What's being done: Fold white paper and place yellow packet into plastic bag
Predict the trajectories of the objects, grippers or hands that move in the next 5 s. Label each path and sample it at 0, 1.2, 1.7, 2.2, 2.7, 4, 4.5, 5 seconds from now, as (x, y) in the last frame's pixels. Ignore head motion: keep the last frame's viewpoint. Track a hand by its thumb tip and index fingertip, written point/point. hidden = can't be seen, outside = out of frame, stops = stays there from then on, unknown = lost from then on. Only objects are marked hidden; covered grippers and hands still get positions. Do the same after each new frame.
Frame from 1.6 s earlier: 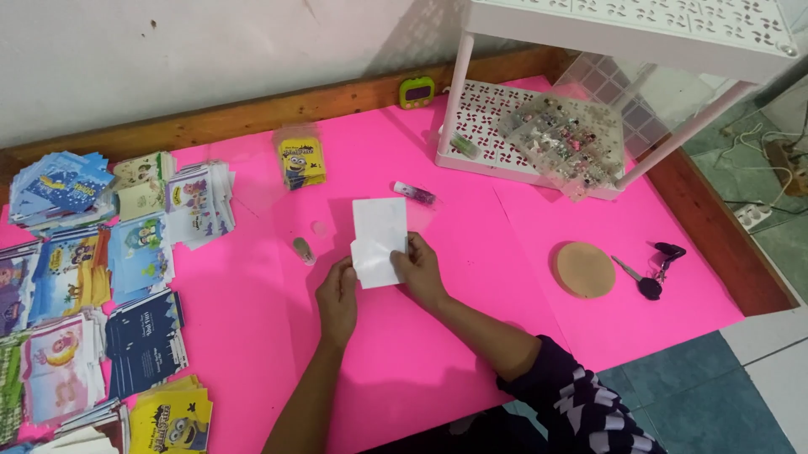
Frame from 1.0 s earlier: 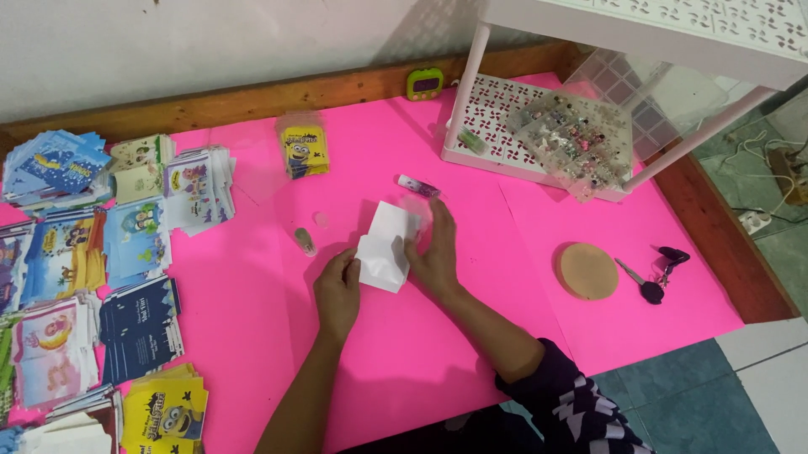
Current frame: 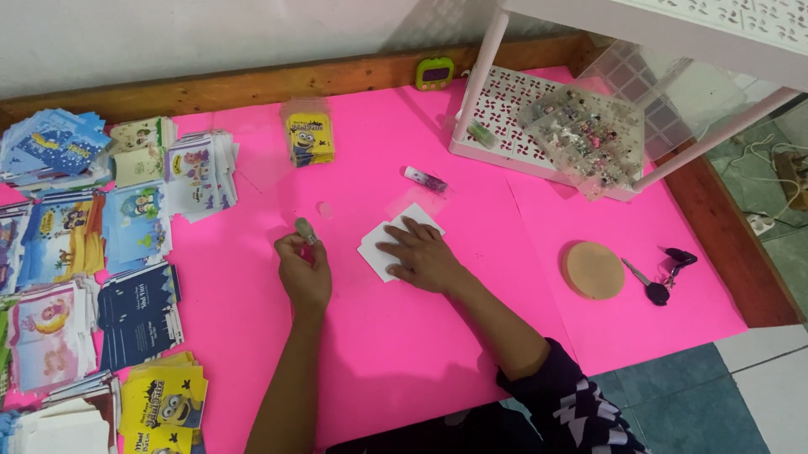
green glue stick: (307, 235) (349, 248) (374, 261) (376, 259) (360, 244) (395, 256) (400, 257) (391, 263)
left hand: (318, 247)/(302, 244) (349, 251)/(343, 238) (380, 267)/(375, 251) (380, 268)/(379, 252) (365, 250)/(361, 234) (398, 261)/(401, 248) (403, 264)/(404, 251) (392, 270)/(394, 260)
right hand: (388, 268)/(380, 246) (388, 266)/(384, 248) (389, 266)/(383, 248) (389, 267)/(383, 249) (389, 266)/(382, 248) (413, 251)/(391, 227) (413, 251)/(387, 233) (414, 250)/(389, 236)

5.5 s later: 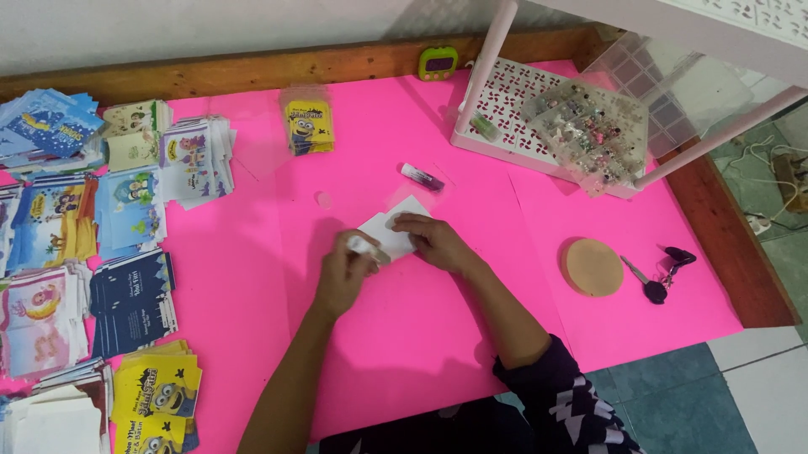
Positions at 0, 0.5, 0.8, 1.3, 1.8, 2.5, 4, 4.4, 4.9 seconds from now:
green glue stick: (367, 250) (326, 235) (317, 228) stops
left hand: (367, 252)/(366, 239) (317, 231)/(317, 215) (325, 234)/(278, 207) (328, 237)/(290, 205) (319, 223)/(297, 216) (377, 257)/(378, 245) (387, 259)/(383, 240) (414, 280)/(404, 249) (406, 289)/(393, 266)
right hand: (413, 237)/(391, 227) (392, 265)/(392, 232) (366, 280)/(378, 227) (377, 264)/(381, 234) (384, 258)/(384, 235) (381, 259)/(383, 237) (405, 241)/(402, 233) stops

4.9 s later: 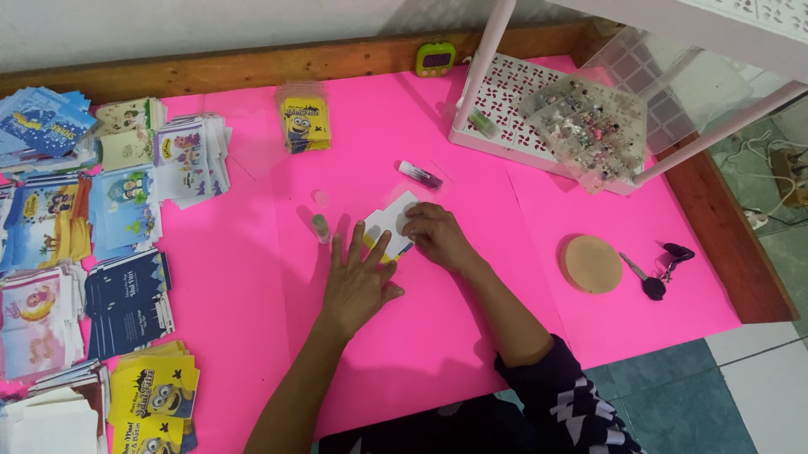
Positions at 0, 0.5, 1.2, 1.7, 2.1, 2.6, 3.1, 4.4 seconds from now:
yellow Minion paper envelope with white inside: (394, 227) (392, 228) (401, 240) (400, 251) (397, 247) (389, 244) stops
purple glue stick: (420, 174) (420, 174) (424, 185) (418, 188) (416, 192) (418, 193) (418, 193) (415, 184)
clear plastic bag: (410, 190) (410, 190) (410, 190) (410, 190) (410, 190) (410, 190) (410, 190) (414, 207)
left hand: (407, 288)/(394, 265) (403, 279)/(387, 267) (393, 260)/(386, 239) (410, 289)/(389, 238) (394, 276)/(383, 260) (381, 261)/(374, 228) (398, 267)/(392, 247) (397, 267)/(384, 255)
right hand: (410, 237)/(405, 233) (419, 223)/(405, 219) (417, 234)/(413, 213) (413, 244)/(407, 217) (420, 236)/(418, 216) (413, 240)/(415, 233) (405, 251)/(406, 250) (422, 227)/(421, 216)

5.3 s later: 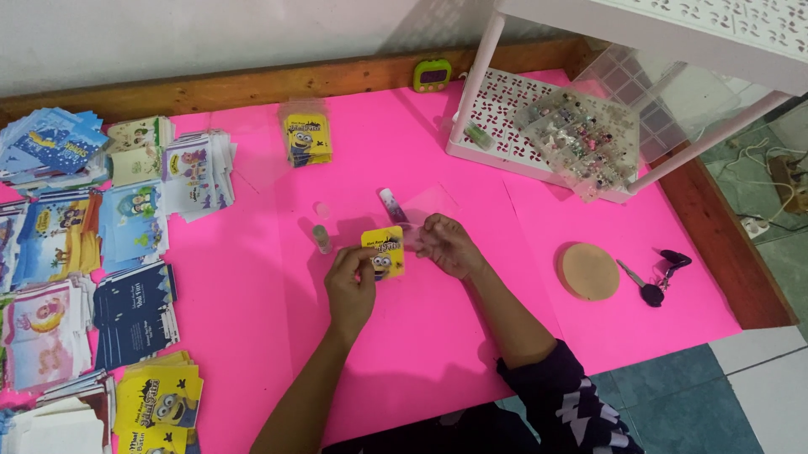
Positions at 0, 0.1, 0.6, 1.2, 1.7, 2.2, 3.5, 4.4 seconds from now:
yellow Minion paper envelope with white inside: (383, 253) (382, 252) (385, 252) (382, 264) (389, 262) (393, 284) (381, 255) (375, 241)
purple glue stick: (394, 208) (387, 209) (366, 215) stops
clear plastic bag: (418, 237) (416, 234) (399, 257) (401, 267) (408, 248) (417, 272) (415, 281) (419, 265)
left hand: (366, 261)/(377, 252) (366, 261)/(375, 251) (378, 257)/(380, 251) (370, 254)/(374, 263) (382, 256)/(383, 259) (391, 273)/(390, 275) (385, 263)/(385, 260) (366, 265)/(370, 241)
right hand: (435, 225)/(426, 225) (433, 231)/(426, 228) (413, 247)/(406, 244) (454, 228)/(396, 240) (417, 243)/(413, 239) (453, 214)/(407, 261) (401, 274)/(398, 254) (409, 244)/(410, 240)

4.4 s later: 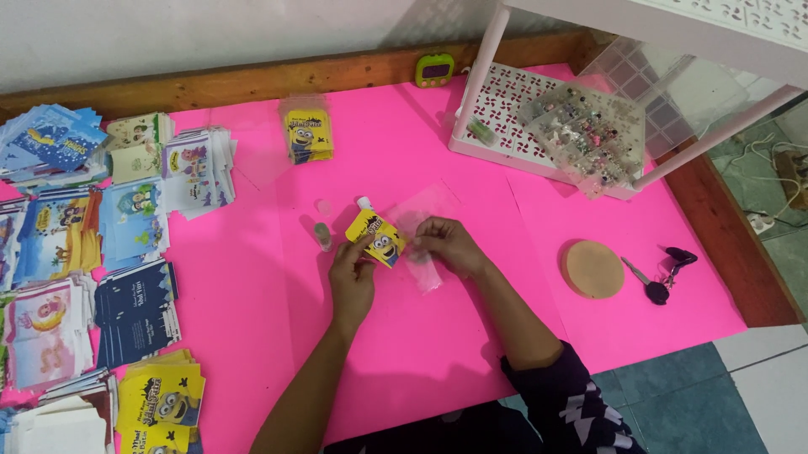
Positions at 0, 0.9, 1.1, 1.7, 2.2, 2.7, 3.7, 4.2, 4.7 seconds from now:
clear plastic bag: (420, 262) (400, 243) (399, 243) (392, 257) (413, 278) (418, 283) (415, 278) (412, 284) (414, 286)
left hand: (367, 262)/(371, 237) (367, 248)/(370, 235) (364, 249)/(366, 236) (386, 254)/(375, 235) (385, 256)/(374, 242) (366, 250)/(354, 231) (362, 252)/(357, 225) (358, 250)/(353, 223) (364, 252)/(363, 227)
right hand: (411, 241)/(411, 237) (408, 242)/(402, 237) (407, 243)/(404, 239) (388, 258)/(388, 253) (402, 263)/(399, 236) (405, 265)/(399, 254) (405, 255)/(403, 250) (409, 247)/(404, 248) (405, 257)/(401, 253)

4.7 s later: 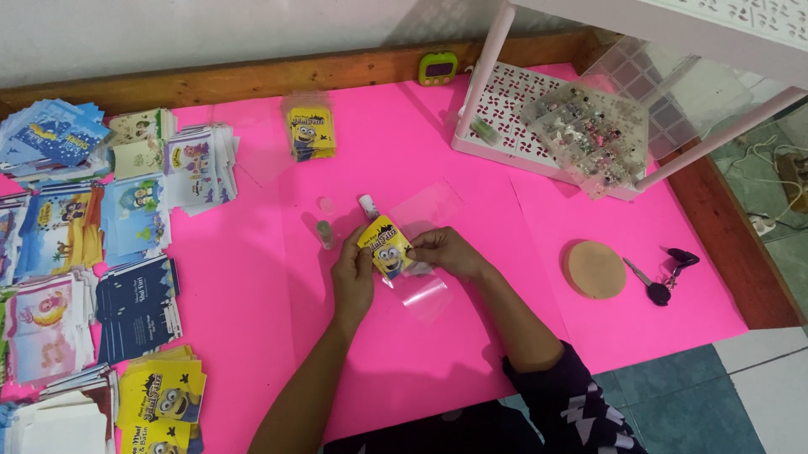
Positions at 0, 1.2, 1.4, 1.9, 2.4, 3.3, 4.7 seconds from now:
yellow Minion paper envelope with white inside: (385, 247) (390, 253) (391, 253) (393, 258) (392, 256) (399, 255) (398, 276)
left hand: (366, 251)/(365, 225) (366, 249)/(364, 231) (368, 248)/(368, 229) (367, 246)/(372, 235) (367, 247)/(369, 233) (368, 245)/(373, 233) (362, 244)/(382, 245)
right hand: (407, 256)/(403, 252) (404, 263)/(405, 254) (403, 263)/(400, 251) (402, 264)/(400, 251) (403, 274)/(395, 260) (396, 254)/(391, 248) (390, 266)/(385, 253)

